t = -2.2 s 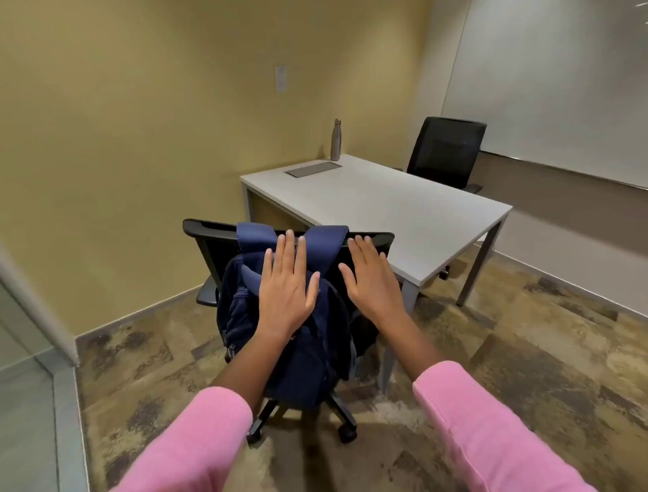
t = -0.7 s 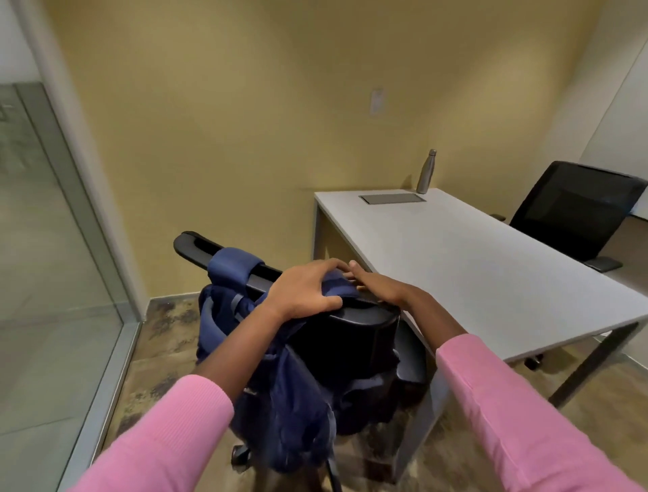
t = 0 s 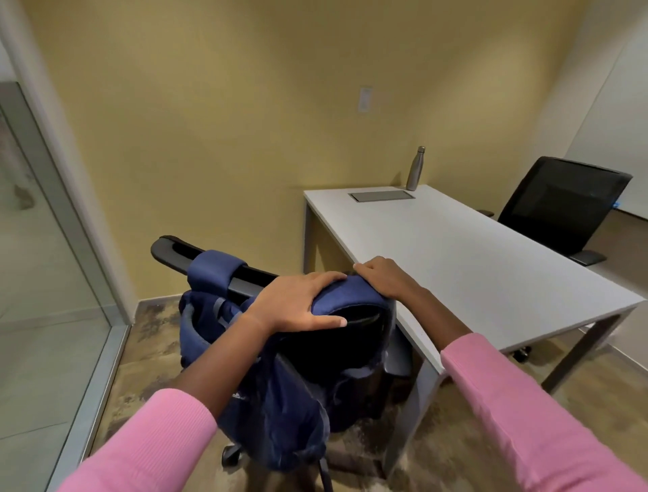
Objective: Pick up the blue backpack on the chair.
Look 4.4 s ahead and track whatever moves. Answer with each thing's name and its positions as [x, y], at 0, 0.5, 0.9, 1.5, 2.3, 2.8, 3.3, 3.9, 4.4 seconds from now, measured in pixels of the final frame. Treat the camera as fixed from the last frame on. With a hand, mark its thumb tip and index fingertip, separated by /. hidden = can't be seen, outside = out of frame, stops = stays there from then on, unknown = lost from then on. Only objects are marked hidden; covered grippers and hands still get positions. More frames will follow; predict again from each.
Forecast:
blue backpack: [268, 385] [258, 394] [236, 400] [218, 407] [229, 443] [236, 424] [232, 412] [188, 393] [166, 423]
left hand: [348, 318]/[346, 270] [344, 328]/[348, 287] [286, 356]/[293, 291] [206, 380]/[236, 341] [216, 417]/[231, 404] [259, 386]/[284, 366] [281, 300]/[310, 287] [168, 259]/[182, 264] [118, 381]/[136, 316]
right hand: [358, 265]/[370, 287] [317, 325]/[334, 275] [303, 347]/[327, 283] [325, 335]/[327, 318] [243, 428]/[305, 360] [296, 390]/[321, 376] [298, 397]/[336, 393] [256, 373]/[267, 349] [214, 378]/[221, 348]

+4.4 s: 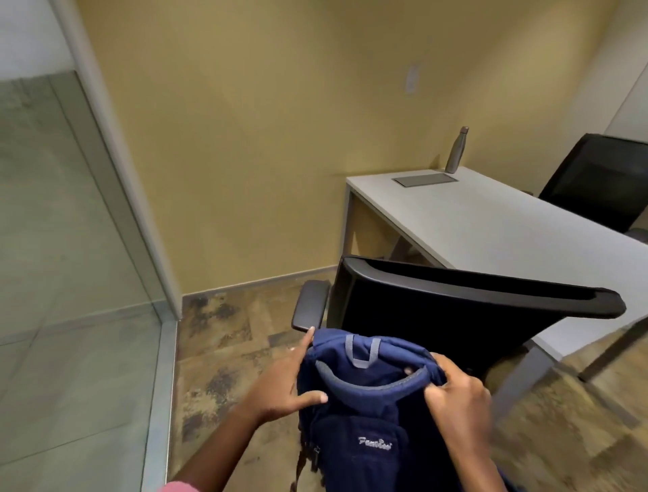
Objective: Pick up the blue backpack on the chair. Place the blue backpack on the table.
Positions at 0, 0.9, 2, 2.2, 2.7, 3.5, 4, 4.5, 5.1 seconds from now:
blue backpack: [377, 431] [263, 342] [221, 210] [231, 185] [263, 145] [316, 127] [336, 113] [361, 106] [379, 113]
left hand: [335, 394]/[316, 324] [218, 278]/[220, 258] [177, 145]/[176, 142] [190, 132]/[186, 133] [238, 110]/[238, 108] [313, 115]/[313, 114] [342, 87]/[343, 87] [360, 75]/[360, 74] [377, 88]/[375, 87]
right hand: [432, 385]/[425, 354] [323, 277]/[335, 262] [265, 199]/[271, 200] [267, 171]/[272, 156] [287, 131]/[291, 124] [349, 122]/[349, 117] [372, 111]/[378, 108] [395, 92]/[401, 89] [411, 105]/[413, 103]

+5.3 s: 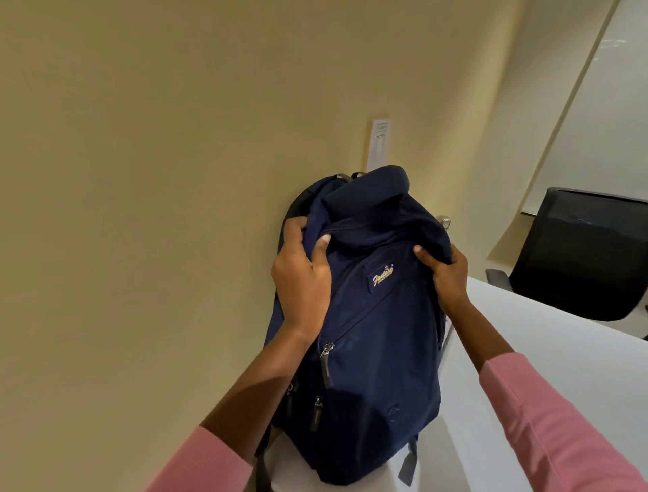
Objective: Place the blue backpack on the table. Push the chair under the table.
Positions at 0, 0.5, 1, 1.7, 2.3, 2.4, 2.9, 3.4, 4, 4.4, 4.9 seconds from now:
blue backpack: [364, 330] [372, 343] [359, 333] [351, 326] [347, 321] [349, 323] [358, 335] stops
left hand: [323, 231]/[310, 222] [339, 254]/[324, 235] [385, 407]/[382, 357] [385, 433]/[371, 382] [387, 440]/[374, 403] [384, 449]/[373, 409] outside/[398, 489] outside unknown
right hand: [414, 246]/[422, 236] [418, 265]/[426, 255] [407, 372]/[427, 348] [388, 380]/[417, 364] [391, 383]/[412, 366] [396, 394]/[412, 383] outside outside unknown

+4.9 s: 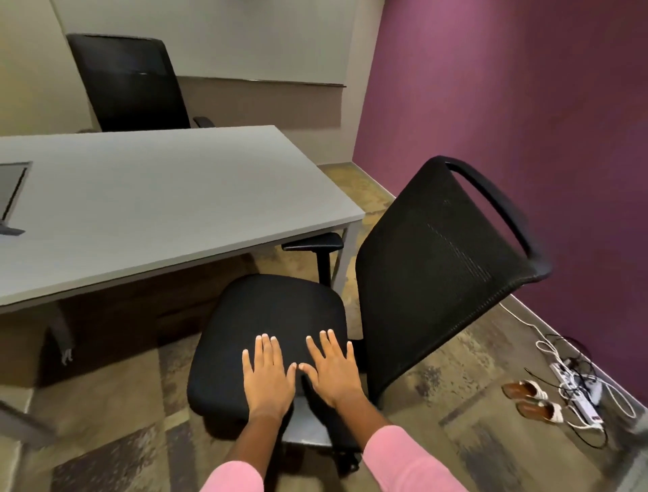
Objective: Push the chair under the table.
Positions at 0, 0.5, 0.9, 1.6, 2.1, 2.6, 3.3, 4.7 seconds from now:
black office chair: [380, 325] [380, 325] [380, 325] [380, 325] [380, 325] [375, 302] [391, 307] [331, 348]
left hand: [294, 358]/[272, 330] [298, 368]/[264, 356] [317, 401]/[276, 408] [462, 334]/[440, 349] [519, 198]/[514, 197] [505, 223]/[481, 242] [523, 232]/[475, 265] [369, 330]/[286, 352]
right hand: [302, 362]/[310, 333] [307, 369]/[299, 341] [326, 404]/[306, 375] [452, 329]/[412, 300] [509, 171]/[477, 148] [481, 176]/[456, 177] [525, 200]/[472, 191] [480, 274]/[382, 240]

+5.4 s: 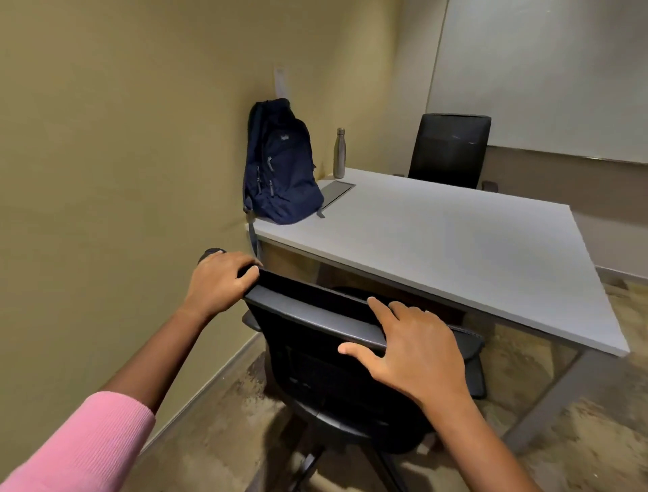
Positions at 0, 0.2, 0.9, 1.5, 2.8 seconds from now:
black office chair: [339, 380] [305, 363] [284, 334] [320, 291] [301, 224]
left hand: [255, 262]/[259, 265] [247, 254]/[254, 257] [266, 239]/[272, 252] [320, 222]/[312, 235] [316, 181]/[324, 168]
right hand: [342, 331]/[377, 312] [303, 324]/[351, 291] [317, 266]/[342, 278] [366, 229]/[379, 237] [334, 185]/[358, 186]

